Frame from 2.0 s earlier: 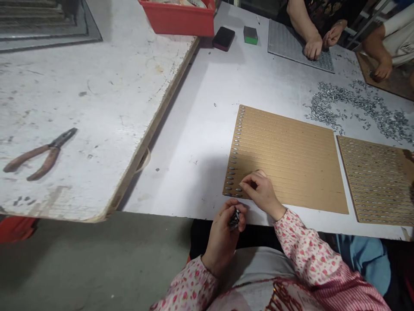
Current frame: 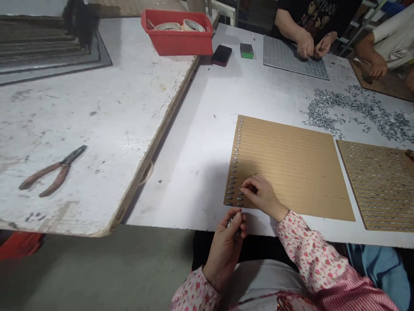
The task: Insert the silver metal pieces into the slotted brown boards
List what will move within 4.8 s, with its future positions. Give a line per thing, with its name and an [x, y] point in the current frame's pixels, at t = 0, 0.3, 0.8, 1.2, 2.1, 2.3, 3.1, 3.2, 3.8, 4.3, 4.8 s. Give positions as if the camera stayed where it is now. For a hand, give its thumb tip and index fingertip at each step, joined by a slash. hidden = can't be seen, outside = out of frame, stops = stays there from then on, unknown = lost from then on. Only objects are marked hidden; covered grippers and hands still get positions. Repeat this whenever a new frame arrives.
handful of silver metal pieces: [231, 222] [238, 226] [239, 228] [240, 225] [241, 226] [240, 224] [241, 228] [241, 228] [240, 226] [240, 217] [246, 222]
left hand: [243, 215]/[241, 211] [244, 210]/[245, 213] [244, 212]/[244, 212] [243, 213]/[242, 207] [242, 208]/[247, 213] [241, 210]/[245, 206] [249, 215]/[249, 211] [249, 215]/[249, 211] [245, 208]/[243, 207] [243, 204]/[244, 198] [251, 209]/[248, 208]
right hand: [242, 190]/[243, 192] [244, 214]/[246, 212] [245, 182]/[244, 184] [243, 183]/[245, 185] [252, 184]/[249, 184] [249, 179]/[246, 178] [245, 179]/[240, 178] [245, 179]/[241, 177] [244, 181]/[244, 183] [246, 176]/[246, 178] [243, 171]/[247, 175]

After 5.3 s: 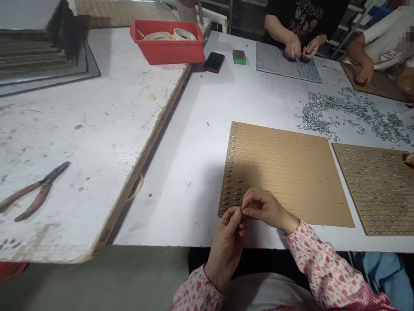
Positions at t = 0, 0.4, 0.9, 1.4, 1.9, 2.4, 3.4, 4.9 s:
handful of silver metal pieces: [237, 229] [236, 227] [237, 233] [238, 228] [237, 228] [234, 226] [238, 225] [235, 221]
left hand: [241, 210]/[240, 211] [241, 214]/[240, 206] [242, 215]/[240, 211] [243, 209]/[244, 210] [243, 212]/[241, 209] [239, 207]/[237, 204] [243, 209]/[242, 206] [240, 207]/[238, 202]
right hand: [243, 212]/[243, 209] [244, 177]/[243, 178] [240, 174]/[239, 177] [244, 210]/[243, 209] [241, 170]/[241, 173] [241, 187]/[241, 187] [239, 167]/[239, 169] [242, 170]/[241, 171]

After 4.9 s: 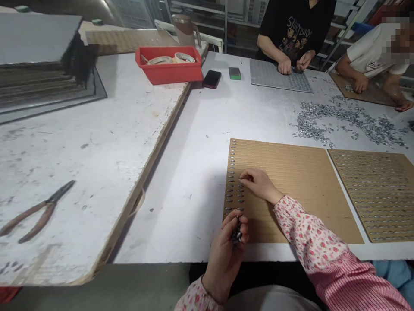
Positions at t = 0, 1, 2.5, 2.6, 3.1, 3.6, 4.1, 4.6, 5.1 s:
handful of silver metal pieces: [236, 232] [237, 231] [238, 232] [237, 225] [236, 232] [237, 231] [230, 200] [213, 177] [220, 179]
left hand: [241, 217]/[239, 213] [241, 211]/[239, 211] [240, 208]/[241, 209] [237, 209]/[241, 204] [240, 214]/[242, 209] [241, 209]/[239, 207] [230, 182]/[233, 184] [215, 163]/[213, 162] [226, 166]/[225, 165]
right hand: [242, 180]/[241, 181] [242, 208]/[241, 205] [243, 205]/[243, 205] [245, 189]/[245, 191] [240, 171]/[240, 174] [241, 190]/[241, 192] [246, 179]/[246, 182] [241, 167]/[242, 170] [239, 168]/[241, 170]

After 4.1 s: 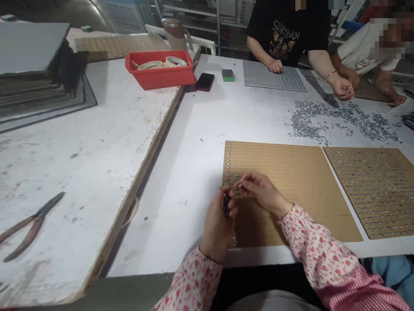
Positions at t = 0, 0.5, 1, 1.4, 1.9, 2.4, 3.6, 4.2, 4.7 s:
handful of silver metal pieces: [226, 204] [209, 181] [215, 183] [219, 184] [205, 180] [212, 180] [214, 181] stops
left hand: [226, 186]/[229, 188] [210, 167]/[208, 166] [221, 169]/[221, 169] [223, 170]/[224, 170] [205, 168]/[205, 165] [213, 169]/[212, 168] [219, 168]/[219, 167] [227, 170]/[225, 173] [218, 170]/[219, 168]
right hand: [242, 182]/[242, 185] [238, 170]/[239, 172] [236, 170]/[238, 172] [234, 163]/[237, 166] [235, 171]/[235, 170] [237, 166]/[236, 165] [237, 168]/[238, 169] [227, 173]/[228, 171] [237, 163]/[236, 165]

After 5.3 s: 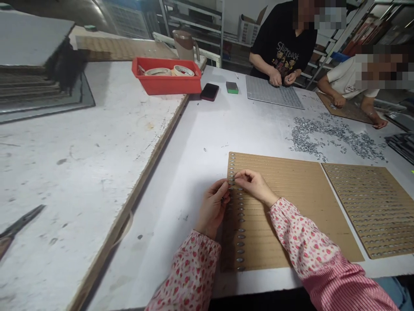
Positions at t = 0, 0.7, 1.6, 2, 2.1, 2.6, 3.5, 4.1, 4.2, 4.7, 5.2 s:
left hand: [230, 184]/[229, 183] [219, 182]/[220, 178] [227, 182]/[225, 181] [230, 184]/[229, 182] [230, 184]/[229, 182] [230, 184]/[230, 185] [219, 185]/[220, 179] [226, 183]/[224, 182] [226, 182]/[225, 184] [219, 184]/[222, 177] [220, 184]/[225, 176]
right hand: [234, 180]/[234, 179] [240, 171]/[240, 173] [237, 171]/[239, 172] [238, 172]/[239, 172] [237, 171]/[238, 171] [232, 180]/[230, 178] [238, 168]/[238, 171] [236, 170]/[235, 170] [230, 178]/[229, 176] [242, 161]/[242, 165] [237, 165]/[237, 167]

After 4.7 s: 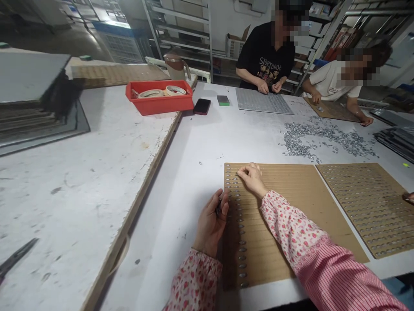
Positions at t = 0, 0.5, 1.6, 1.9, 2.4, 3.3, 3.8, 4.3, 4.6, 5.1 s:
left hand: [217, 197]/[219, 189] [218, 196]/[222, 188] [218, 196]/[220, 190] [221, 195]/[221, 190] [225, 195]/[224, 197] [215, 197]/[216, 186] [210, 192]/[223, 184] [216, 195]/[217, 194] [215, 198]/[218, 189] [214, 199]/[214, 195]
right hand: [238, 171]/[239, 175] [234, 175]/[234, 178] [233, 168]/[238, 171] [233, 168]/[237, 172] [225, 191]/[225, 192] [237, 167]/[236, 169] [219, 199]/[221, 200] [241, 164]/[239, 166] [244, 166]/[240, 167] [236, 160]/[236, 162]

